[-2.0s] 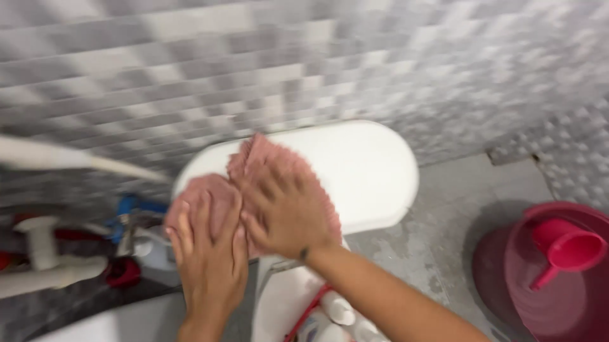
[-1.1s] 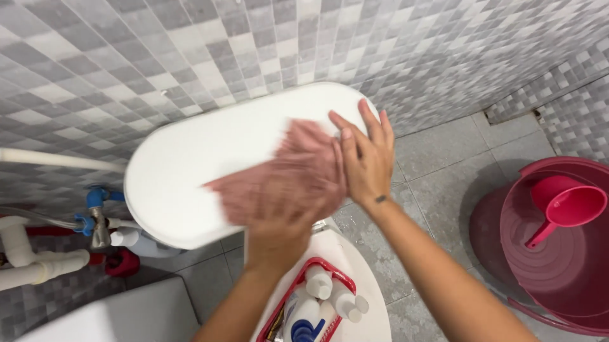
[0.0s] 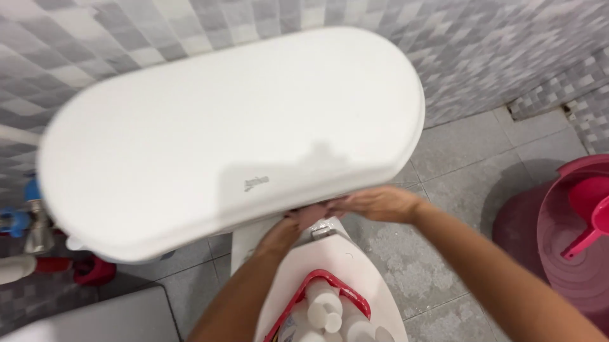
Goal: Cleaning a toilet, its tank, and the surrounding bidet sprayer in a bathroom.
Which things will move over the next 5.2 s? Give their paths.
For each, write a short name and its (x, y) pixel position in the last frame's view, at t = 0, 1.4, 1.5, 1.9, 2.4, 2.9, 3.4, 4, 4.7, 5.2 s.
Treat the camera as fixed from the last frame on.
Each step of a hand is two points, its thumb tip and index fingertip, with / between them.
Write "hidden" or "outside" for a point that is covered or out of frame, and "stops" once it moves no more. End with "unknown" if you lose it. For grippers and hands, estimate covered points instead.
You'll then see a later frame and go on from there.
pink cleaning cloth: (310, 214) outside (398, 17) (366, 155) (374, 128) (362, 77) (186, 104) outside (131, 241) (87, 270)
left hand: (337, 229)/(347, 215) (173, 137)/(156, 96) (159, 145)/(140, 107) (130, 157)/(124, 137) (135, 176)/(120, 146) (210, 129)/(188, 82) (246, 109)/(228, 76) (14, 129)/(23, 124) (129, 242)/(138, 237) (80, 249)/(90, 250)
right hand: (363, 202)/(332, 205) (295, 51)/(301, 27) (352, 52)/(355, 25) (380, 156)/(361, 147) (378, 110)/(356, 112) (334, 87)/(335, 100) (280, 105)/(278, 62) (182, 173)/(169, 108) (164, 176)/(156, 111) (208, 131)/(183, 115)

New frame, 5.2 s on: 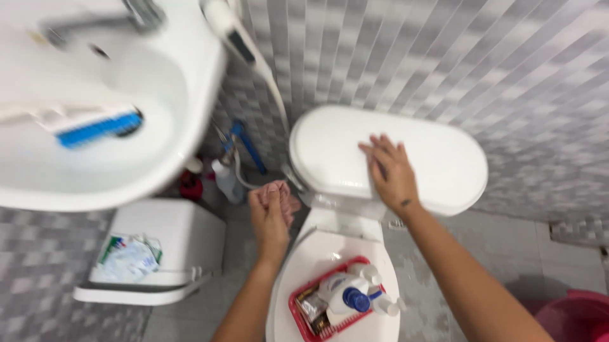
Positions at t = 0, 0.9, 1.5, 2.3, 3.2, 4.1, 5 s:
pink cleaning cloth: (281, 199) (169, 94) (108, 124) stops
white handheld bidet sprayer: (233, 36) (233, 36) (258, 72) (244, 195) (186, 158) (215, 158) (246, 243)
left hand: (278, 187)/(277, 190) (106, 66)/(103, 43) (182, 116)/(179, 71) (228, 209)/(225, 204) (171, 177)/(180, 148) (190, 187)/(209, 152) (225, 256)/(238, 219)
right hand: (370, 161)/(360, 147) (187, 74)/(197, 43) (250, 56)/(272, 70) (251, 202)/(281, 198) (276, 146)/(265, 144) (357, 156)/(354, 155) (351, 200)/(349, 200)

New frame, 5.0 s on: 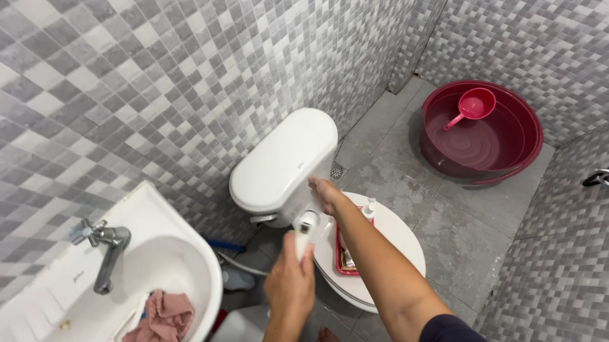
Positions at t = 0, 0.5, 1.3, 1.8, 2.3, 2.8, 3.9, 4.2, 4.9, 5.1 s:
white handheld bidet sprayer: (304, 234) (306, 284) (423, 263) (380, 229) outside outside outside (134, 225) (399, 75) (433, 37)
left hand: (305, 246)/(287, 232) (323, 297)/(298, 284) (430, 281)/(410, 267) (394, 247)/(367, 233) outside outside (7, 337)/(22, 327) (161, 230)/(169, 226) (410, 85)/(388, 90) (442, 52)/(422, 52)
right hand: (308, 178)/(307, 182) (302, 230)/(301, 236) (383, 229)/(375, 229) (348, 172)/(349, 178) (205, 276)/(194, 282) outside outside (196, 249)/(194, 271) (398, 116)/(392, 121) (411, 91)/(406, 99)

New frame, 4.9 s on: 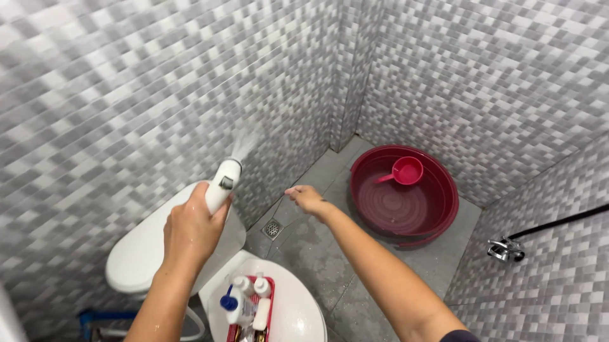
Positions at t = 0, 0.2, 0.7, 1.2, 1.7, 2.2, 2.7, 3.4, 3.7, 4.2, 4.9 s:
white handheld bidet sprayer: (223, 185) (257, 147) (329, 110) (333, 92) (347, 90) (353, 94) (313, 71) (303, 45) (243, 92) (131, 144) outside
left hand: (232, 196)/(215, 198) (265, 162)/(250, 161) (320, 123)/(313, 108) (335, 104)/(328, 95) (346, 99)/(339, 94) (351, 101)/(347, 93) (330, 74)/(315, 79) (324, 44)/(303, 59) (264, 99)/(243, 111) (161, 156)/(146, 167) outside
right hand: (288, 192)/(285, 195) (300, 167)/(299, 173) (327, 93)/(320, 95) (346, 61)/(341, 63) (365, 71)/(360, 73) (364, 106)/(360, 107) (363, 52)/(358, 55) (331, 41)/(323, 38) (302, 99)/(294, 96) (240, 119)/(229, 114) (130, 189)/(118, 190)

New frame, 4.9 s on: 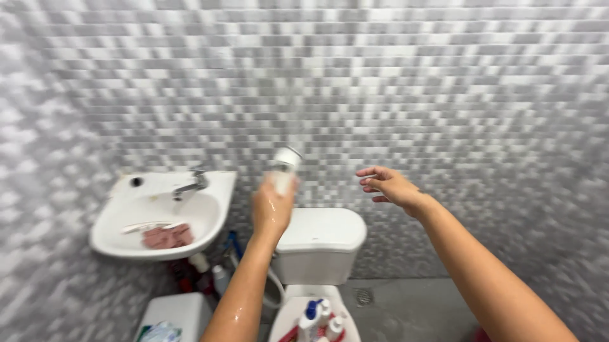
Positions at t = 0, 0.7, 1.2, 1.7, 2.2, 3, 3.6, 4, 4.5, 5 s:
white handheld bidet sprayer: (285, 168) (143, 187) (155, 162) (475, 193) (550, 250) (477, 257) outside (590, 278) outside outside
left hand: (292, 177)/(279, 177) (149, 184)/(139, 192) (186, 162)/(179, 171) (502, 222)/(493, 217) (572, 271)/(538, 264) (490, 268)/(468, 259) outside (607, 290)/(576, 277) outside outside
right hand: (367, 181)/(359, 177) (295, 181)/(288, 176) (307, 195)/(299, 195) (558, 225)/(544, 221) (598, 264)/(583, 259) (509, 275)/(499, 270) (584, 288)/(573, 281) (574, 281)/(562, 273) (581, 300)/(569, 287) outside

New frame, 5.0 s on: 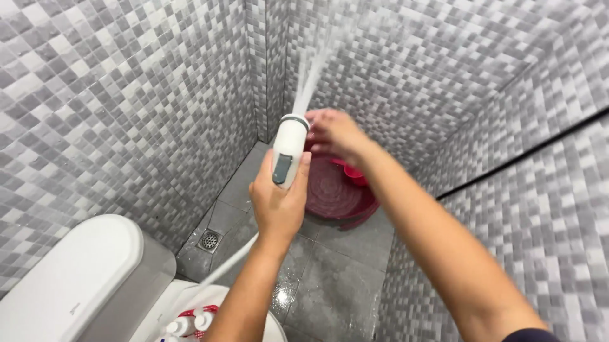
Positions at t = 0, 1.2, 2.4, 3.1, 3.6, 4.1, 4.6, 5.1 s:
white handheld bidet sprayer: (287, 150) (399, 271) (384, 312) outside outside outside outside outside
left hand: (319, 167)/(304, 163) (396, 281)/(395, 258) (387, 327)/(382, 308) outside outside outside outside outside
right hand: (312, 124)/(305, 126) (341, 300)/(364, 254) (349, 325)/(355, 300) outside outside outside outside outside

